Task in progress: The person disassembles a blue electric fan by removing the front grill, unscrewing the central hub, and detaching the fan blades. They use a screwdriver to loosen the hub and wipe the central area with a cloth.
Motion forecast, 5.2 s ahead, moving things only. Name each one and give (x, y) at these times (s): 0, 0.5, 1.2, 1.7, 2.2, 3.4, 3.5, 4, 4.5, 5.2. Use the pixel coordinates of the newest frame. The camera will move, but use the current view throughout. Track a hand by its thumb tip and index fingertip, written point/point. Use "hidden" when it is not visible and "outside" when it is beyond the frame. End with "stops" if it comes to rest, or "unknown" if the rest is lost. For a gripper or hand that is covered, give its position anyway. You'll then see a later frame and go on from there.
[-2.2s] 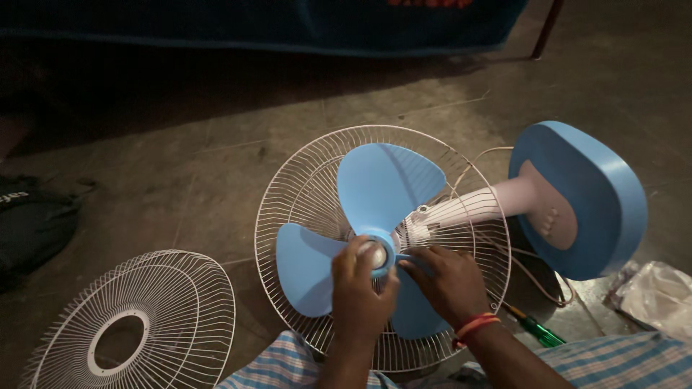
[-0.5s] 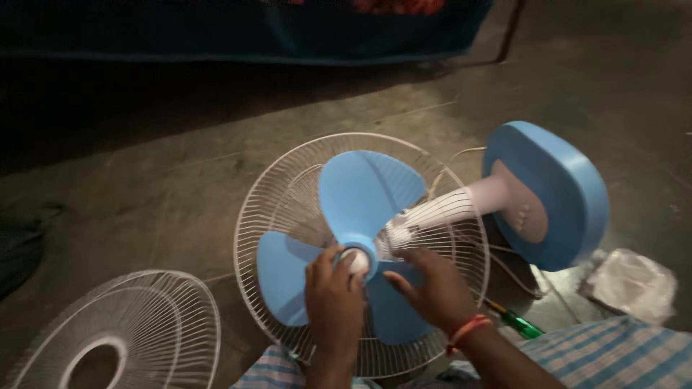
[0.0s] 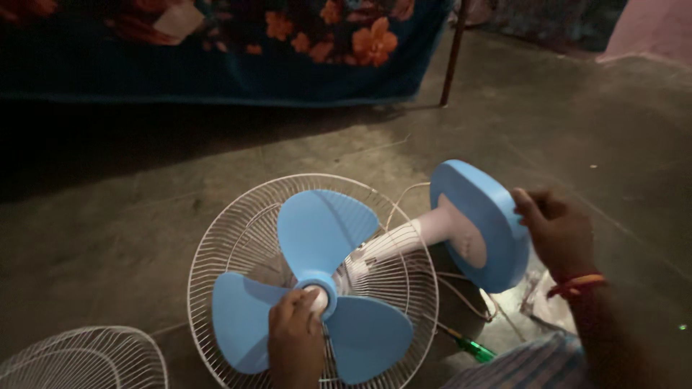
blue three-blade fan rotor: (315, 294) (315, 294) (315, 294) (315, 294) (315, 294) (315, 294) (315, 294) (315, 294) (316, 296) (327, 287)
white round hub cap: (315, 298) (315, 304) (314, 304) (307, 301) (305, 312) (308, 294) (309, 294) (312, 298) (313, 299) (326, 291)
small white wiping cloth: hidden hidden hidden hidden hidden (336, 306) (327, 305) (348, 285) (343, 297) (345, 298)
left hand: (317, 312)/(313, 291) (326, 314)/(309, 295) (318, 316)/(308, 295) (309, 320)/(311, 304) (314, 319)/(303, 302) (317, 305)/(319, 306) (308, 308)/(311, 307) (308, 316)/(302, 295) (328, 316)/(309, 293) (327, 301)/(324, 284)
right hand: (521, 201)/(521, 201) (553, 302)/(560, 288) (548, 306)/(544, 297) (537, 289)/(541, 291) (550, 277)/(553, 274) (338, 298)/(339, 277) (334, 305)/(333, 289) (351, 280)/(354, 276) (345, 299)/(344, 290) (354, 300)/(351, 295)

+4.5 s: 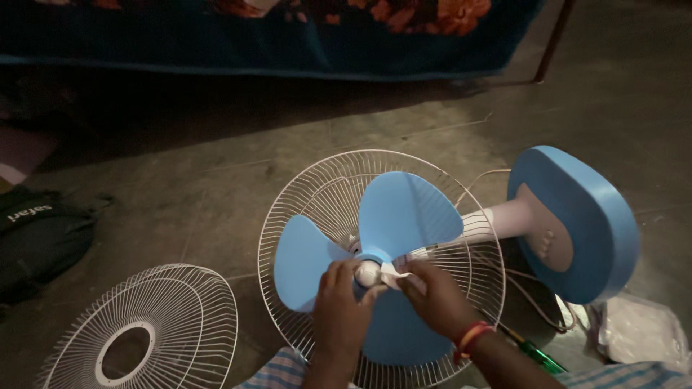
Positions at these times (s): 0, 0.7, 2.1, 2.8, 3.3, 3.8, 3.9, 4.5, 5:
blue three-blade fan rotor: (371, 270) (383, 263) (389, 267) (383, 265) (378, 262) (383, 257) (378, 257) stops
white round hub cap: (368, 273) (381, 268) (385, 269) (382, 266) (377, 262) (382, 260) (378, 260) (377, 263) (372, 261)
small white wiping cloth: (398, 276) (399, 278) (418, 253) (416, 261) (397, 294) (413, 243) stops
left hand: (381, 292)/(364, 266) (381, 278)/(380, 260) (398, 274)/(373, 267) (393, 271)/(372, 273) (388, 264)/(371, 272) (384, 266)/(377, 252) (382, 266)/(370, 257) (387, 274)/(365, 271) (383, 258)/(371, 280)
right hand: (400, 279)/(399, 269) (409, 281)/(406, 275) (422, 265)/(422, 252) (423, 281)/(417, 263) (414, 295)/(402, 281) (407, 262)/(409, 258) stops

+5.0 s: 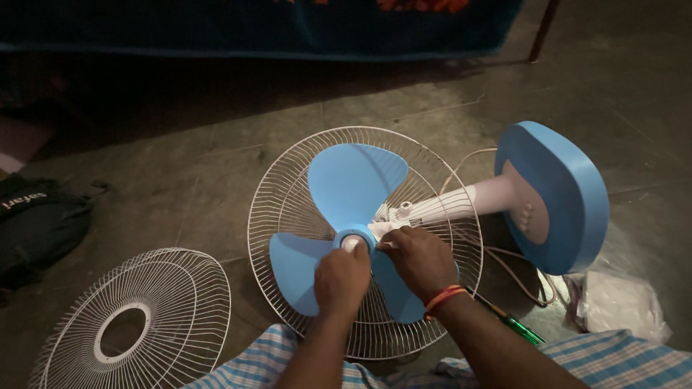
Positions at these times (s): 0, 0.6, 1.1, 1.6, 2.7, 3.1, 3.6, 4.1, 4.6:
left hand: (361, 243)/(351, 265) (354, 239)/(345, 258) (358, 254)/(346, 245) (369, 266)/(372, 244) (365, 263)/(351, 241) (375, 272)/(361, 260) (374, 275)/(359, 254) (376, 285)/(371, 261) (368, 261)/(355, 246)

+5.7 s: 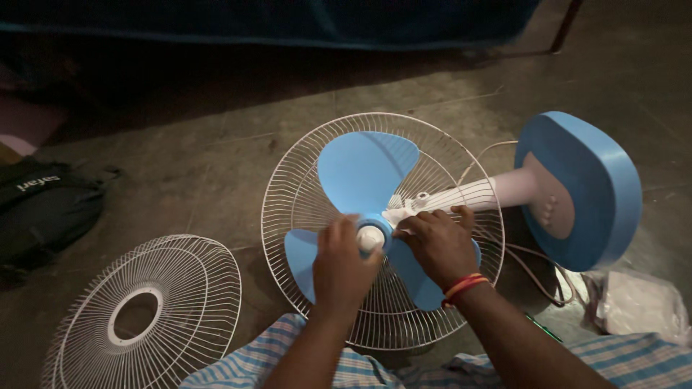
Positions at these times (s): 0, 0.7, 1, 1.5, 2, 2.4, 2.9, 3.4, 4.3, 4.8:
white round hub cap: (370, 239) (371, 238) (374, 239) (377, 238) (371, 240) (374, 241) (372, 238) (370, 236) (371, 239) (385, 261)
left hand: (379, 248)/(355, 231) (382, 242)/(364, 246) (375, 254)/(371, 232) (412, 273)/(393, 252) (385, 254)/(366, 226) (386, 247)/(365, 233) (370, 231)/(373, 252) (412, 270)/(392, 268) (386, 243)/(355, 236) (391, 272)/(386, 241)

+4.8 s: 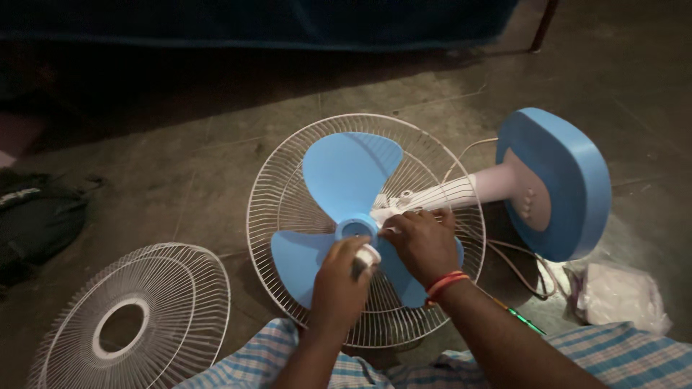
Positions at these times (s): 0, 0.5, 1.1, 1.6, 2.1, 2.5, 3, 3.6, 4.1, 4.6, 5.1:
blue three-blade fan rotor: (357, 231) (341, 234) stops
white round hub cap: (367, 257) (320, 269) (349, 288) (340, 285) (338, 283) (324, 282) (320, 283) (325, 290) (306, 271) (315, 270) (318, 268)
small white wiping cloth: (385, 217) (354, 201) (307, 224) (307, 262) (306, 262) (322, 226) (309, 278) (311, 309) (428, 224) (415, 314) (456, 324)
green-handled screwdriver: (515, 314) (515, 314) (515, 314) (515, 314) (515, 314) (515, 314) (515, 314) (515, 314) (515, 314) (515, 314) (504, 299)
left hand: (372, 268)/(367, 238) (307, 259)/(336, 262) (334, 269)/(351, 268) (328, 270)/(349, 271) (325, 270)/(339, 273) (312, 261)/(328, 260) (307, 264)/(327, 260) (308, 267)/(326, 266) (292, 263)/(319, 260) (298, 264)/(326, 263) (301, 265)/(321, 267)
right hand: (381, 233)/(389, 230) (380, 225)/(385, 198) (366, 265)/(361, 247) (331, 291)/(324, 270) (345, 277)/(342, 280) (353, 249)/(353, 234) (318, 298)/(316, 278) (325, 292)/(326, 292) (528, 194)/(527, 195) (477, 278)/(480, 263) (488, 287)/(483, 284)

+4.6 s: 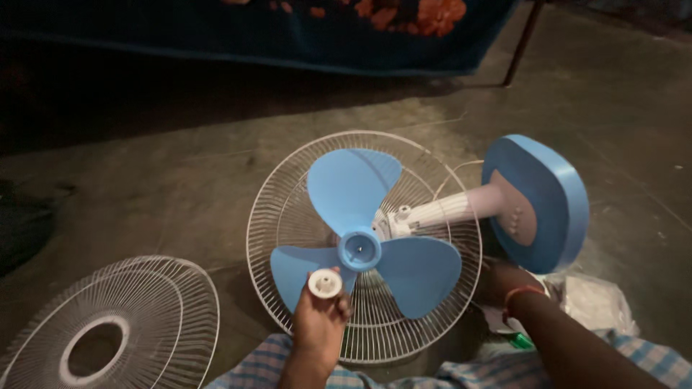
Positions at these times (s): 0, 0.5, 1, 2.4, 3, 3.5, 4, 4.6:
white round hub cap: (324, 283) (327, 282) (330, 281) (327, 287) (336, 280) (341, 280) (350, 285) (355, 293)
small white wiping cloth: (497, 319) (543, 327) (543, 327) hidden (397, 332) (368, 340) stops
green-handled screwdriver: (519, 339) (507, 315) (495, 292) hidden (393, 284) (388, 289) (382, 295) (424, 305)
left hand: (307, 278)/(335, 276) (311, 278)/(331, 280) (314, 275)/(335, 278) (315, 274)/(334, 282) (318, 270)/(335, 279) (325, 271)/(341, 281) (334, 277)/(349, 278) (344, 281)/(356, 288)
right hand: (475, 290)/(476, 276) (483, 298)/(478, 296) (512, 250)/(507, 268) (551, 336)/(553, 327) (389, 303)/(393, 300) (376, 276)/(374, 283) (380, 300)/(372, 293) (396, 310)/(381, 297)

